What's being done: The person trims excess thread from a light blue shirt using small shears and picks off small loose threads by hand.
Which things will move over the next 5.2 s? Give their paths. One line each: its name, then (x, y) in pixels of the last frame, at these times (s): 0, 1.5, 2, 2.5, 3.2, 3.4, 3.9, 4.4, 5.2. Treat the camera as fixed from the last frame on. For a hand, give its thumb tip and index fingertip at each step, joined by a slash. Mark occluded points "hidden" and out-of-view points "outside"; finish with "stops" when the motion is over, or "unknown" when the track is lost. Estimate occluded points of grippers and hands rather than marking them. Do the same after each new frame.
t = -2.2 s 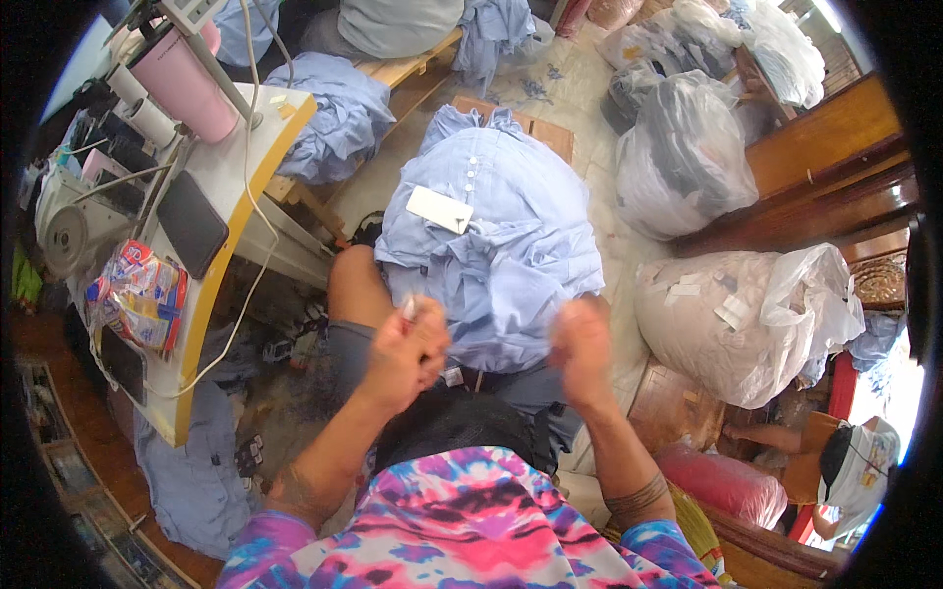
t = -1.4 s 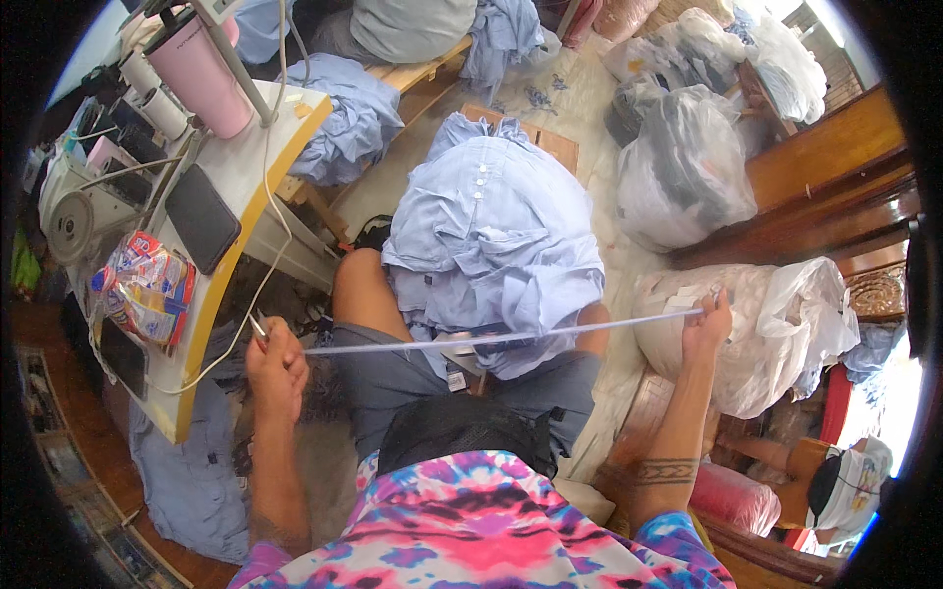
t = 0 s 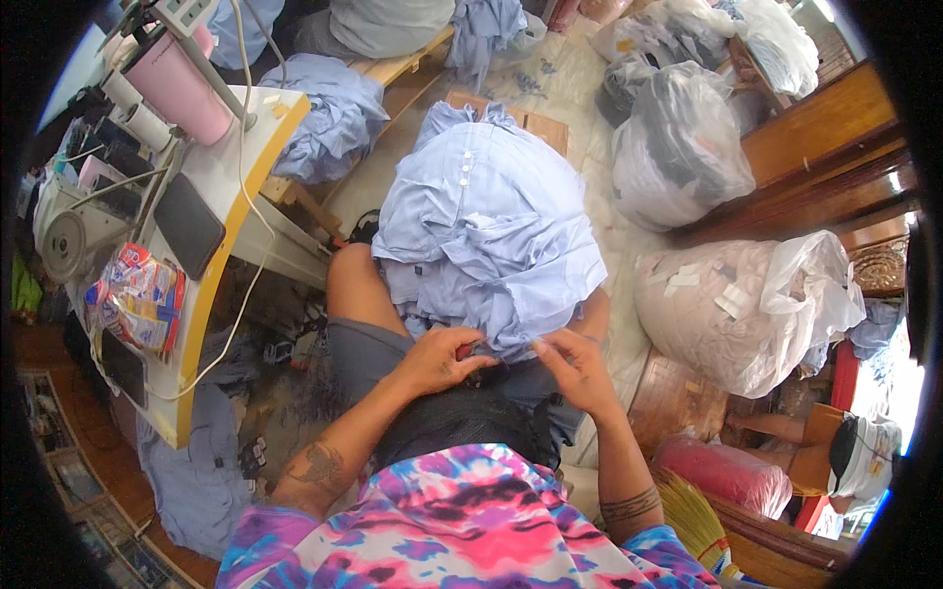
light blue shirt: (489, 239) (497, 232) (499, 229) (521, 236) (526, 232) (519, 229) (499, 236) (494, 244) (478, 232)
small thread shears: (467, 350) (500, 299) (505, 327) (483, 305) (450, 296) (433, 295) (425, 316) (367, 347) (330, 353)
thin light blue fabric strip: (508, 349) (558, 289) (556, 293) (552, 303) (525, 297) (502, 319) (487, 345) (488, 334) (585, 229)
left hand: (489, 365)/(481, 342) (533, 319)/(527, 309) (538, 333)/(532, 309) (520, 318)/(513, 299) (481, 302)/(470, 311) (457, 291)/(461, 318) (423, 302)/(415, 325) (373, 334)/(373, 356) (355, 347)/(348, 324)
right hand: (538, 348)/(536, 345) (600, 262)/(584, 284) (608, 268)/(590, 273) (611, 279)/(592, 305) (571, 284)/(560, 306) (546, 319)/(558, 327) (573, 327)/(573, 347) (653, 215)/(639, 239) (604, 93)/(602, 139)

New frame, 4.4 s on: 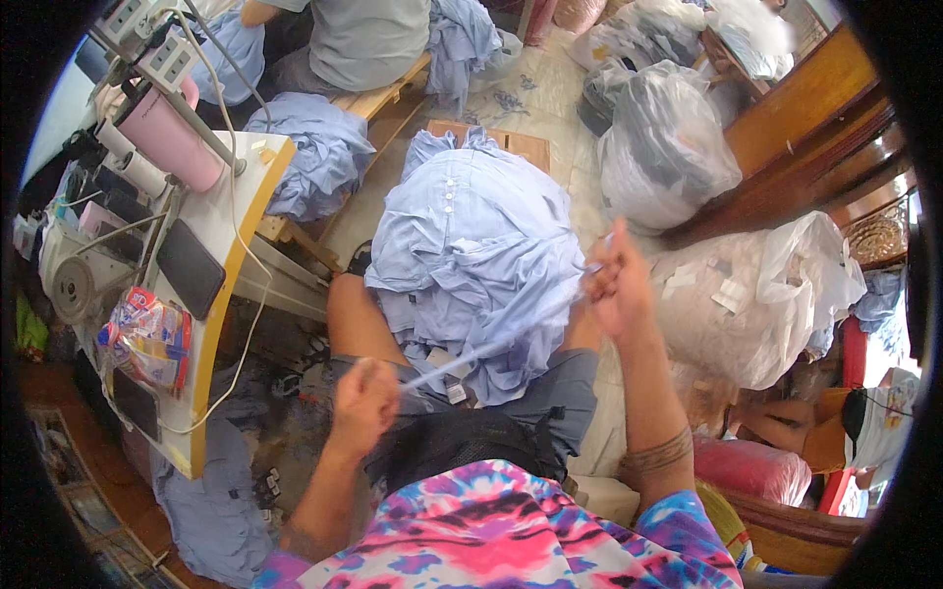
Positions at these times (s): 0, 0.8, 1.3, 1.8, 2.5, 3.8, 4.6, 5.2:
light blue shirt: (477, 268) (462, 259) (468, 255) (477, 256) (480, 265) (468, 250) (291, 64) (310, 144)
small thread shears: (365, 375) (332, 383) (427, 275) (398, 285) (356, 278) (320, 360) (319, 368) (318, 373)
thin light blue fabric strip: (479, 355) (559, 246) (507, 282) (466, 311) (415, 362) (356, 337) hidden hidden
left hand: (371, 363)/(373, 384) (355, 376)/(347, 356) (448, 266)/(462, 287) (412, 263)/(422, 287) (370, 266)/(378, 286) (338, 351)/(323, 347) (324, 415)/(322, 417) (324, 379)/(321, 388)
right hand: (631, 222)/(620, 247) (564, 111)/(566, 157) (516, 303)/(526, 251) (507, 344)/(507, 330) (511, 348)/(509, 336) (560, 291)/(562, 265) outside (467, 233)/(484, 200)

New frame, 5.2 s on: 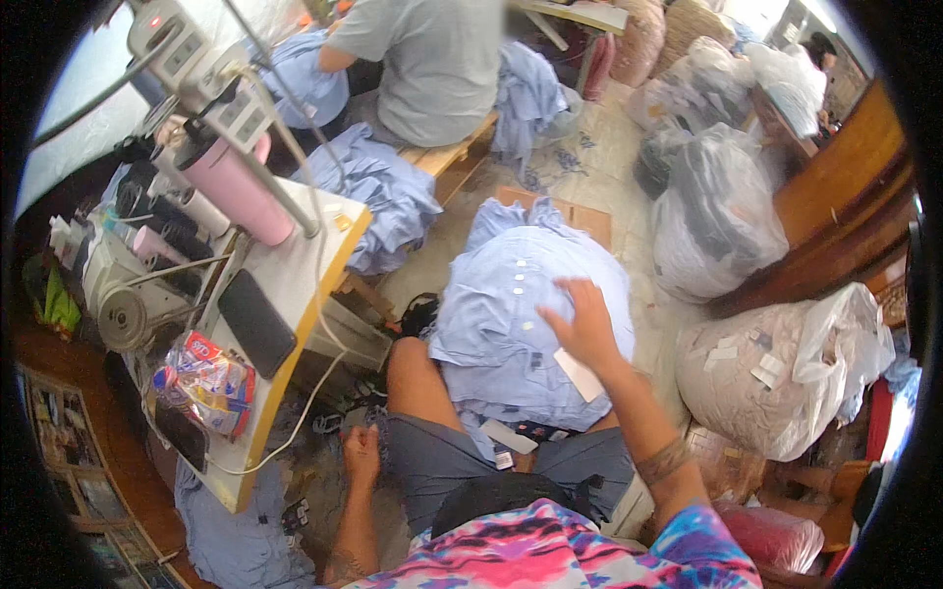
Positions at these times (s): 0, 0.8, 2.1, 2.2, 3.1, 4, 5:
small thread shears: (364, 424) (430, 349) (514, 380) (512, 382) (493, 383) (467, 407) (435, 504)
left hand: (369, 430)/(365, 437) (456, 344)/(448, 344) (526, 390)/(528, 370) (529, 392)/(527, 380) (524, 384)/(523, 387) (496, 407)/(496, 405) (424, 476)/(434, 496)
right hand: (531, 314)/(550, 282) (531, 423)/(528, 379) (599, 403)/(593, 396) (617, 399)/(610, 390) (554, 420)/(563, 408) (561, 431)/(566, 420) (521, 448)/(532, 439)

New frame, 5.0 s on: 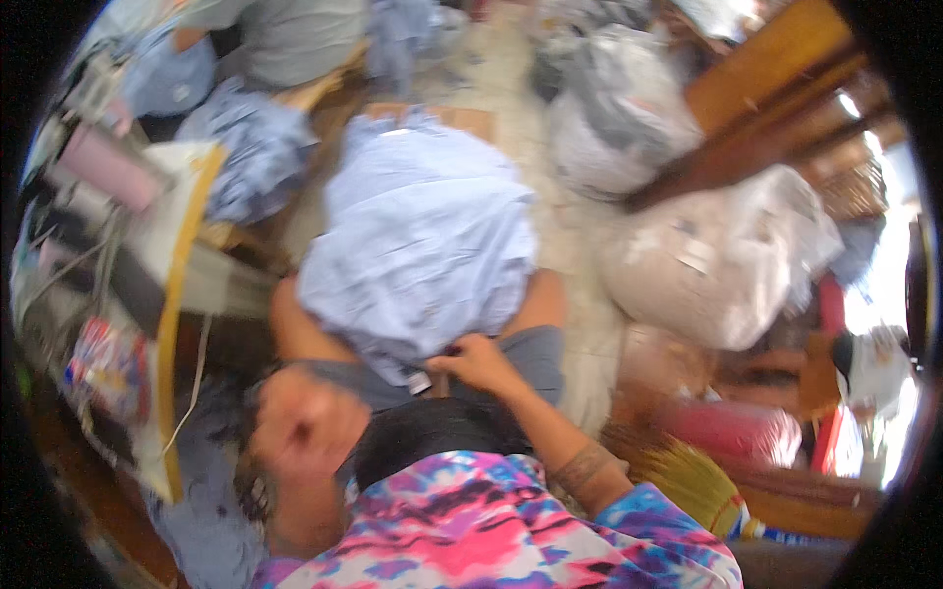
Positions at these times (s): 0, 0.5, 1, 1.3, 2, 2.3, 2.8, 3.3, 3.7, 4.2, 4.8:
light blue shirt: (420, 243) (433, 245) (429, 237) (410, 229) (387, 237) (386, 239) (394, 238) stops
small thread shears: (301, 431) (318, 408) (336, 383) (348, 369) (386, 357) (366, 345) (362, 355) (409, 374) (408, 365) (407, 365) (398, 368)
left hand: (276, 398)/(300, 423) outside outside (373, 377)/(371, 351) (413, 347)/(402, 333) (392, 336)/(401, 345) (411, 351)/(408, 328) (425, 385)/(427, 343) (420, 379)/(420, 338) (422, 378)/(420, 337) (410, 382)/(416, 344)
right hand: (431, 364)/(445, 353) (428, 343)/(434, 363) (428, 289)/(422, 293) (443, 296)/(435, 297) (435, 322)/(424, 325) (431, 349)/(436, 314) (439, 360)/(432, 350) (459, 343)/(441, 340) (462, 337)/(442, 340) (460, 336)/(441, 337) (450, 338)/(436, 340)

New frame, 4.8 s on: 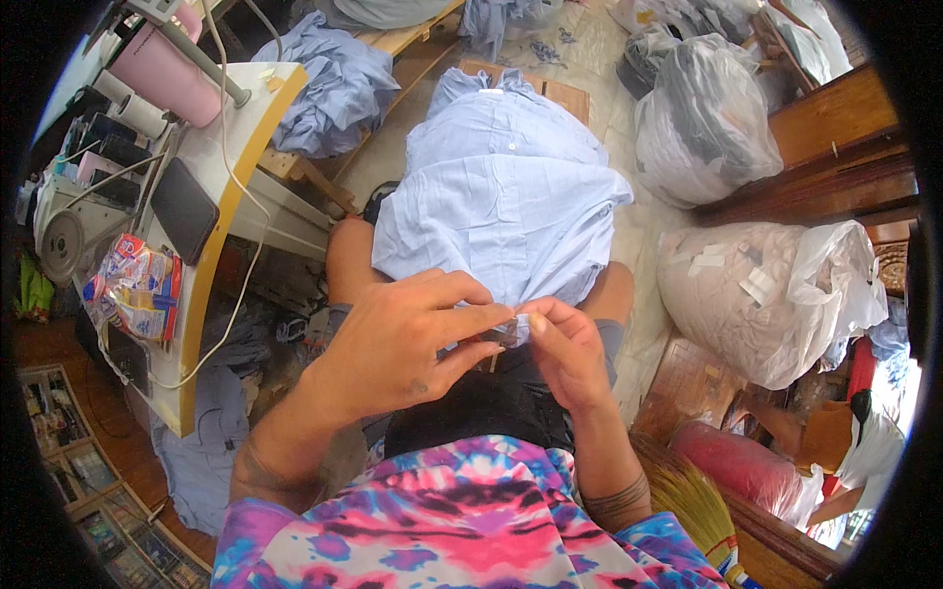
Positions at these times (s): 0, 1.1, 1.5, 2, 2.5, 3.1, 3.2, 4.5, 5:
small thread shears: (479, 339) (473, 321) (473, 321) (468, 318) (463, 306) (468, 319) (466, 319) (454, 317) (450, 317)
left hand: (488, 356)/(507, 317) (490, 339)/(500, 307) (489, 332)/(501, 304) (488, 332)/(493, 297) (497, 310)/(489, 300) (487, 331)/(488, 298) (485, 331)/(487, 300) (475, 326)/(483, 306) (470, 325)/(473, 306)
right hand: (534, 317)/(517, 315) (538, 298)/(517, 314) (537, 296)/(518, 314) (534, 297)/(513, 310) (515, 312)/(496, 314) (516, 308)/(500, 304) (515, 308)/(499, 304) (505, 320)/(489, 314) (501, 320)/(489, 316)

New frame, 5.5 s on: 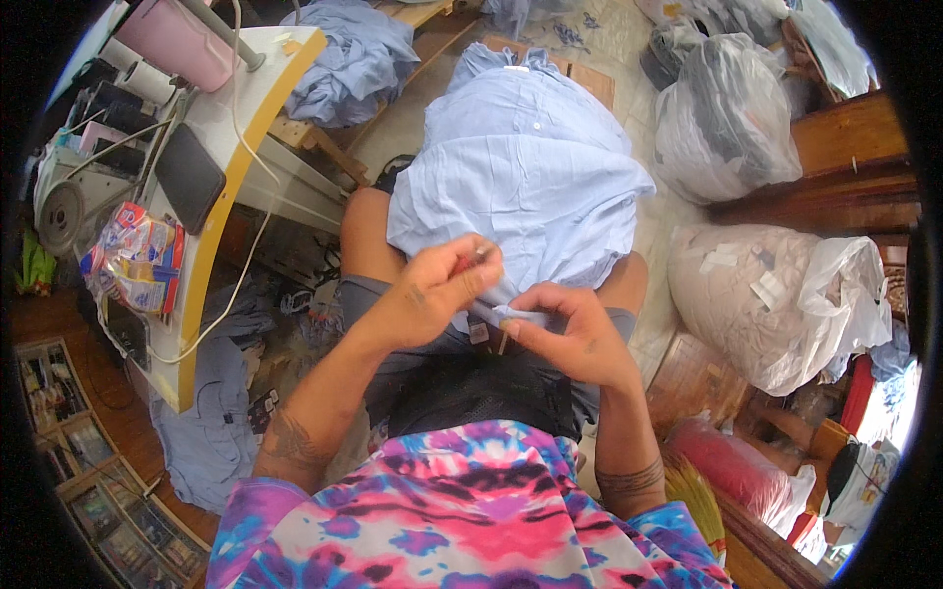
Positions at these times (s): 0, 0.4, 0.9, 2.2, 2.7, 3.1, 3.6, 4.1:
light blue shirt: (517, 175) (516, 175) (515, 176) (519, 178) (519, 179) (520, 175) (541, 164) (559, 168)
small thread shears: (477, 259) (468, 311) (466, 312) (464, 312) (446, 280) (464, 286) (469, 224) (425, 167)
left hand: (496, 279)/(491, 284) (488, 324)/(495, 292) (481, 326)/(489, 297) (483, 329)/(489, 306) (469, 298)/(471, 271) (497, 291)/(491, 287) (511, 215)/(500, 216) (463, 161)/(453, 185)
right hand: (512, 321)/(506, 317) (516, 311)/(509, 304) (514, 310)/(508, 303) (511, 317)/(505, 316) (505, 322)/(503, 315) (519, 308)/(522, 293) (563, 260)/(566, 233) (635, 203)/(638, 193)

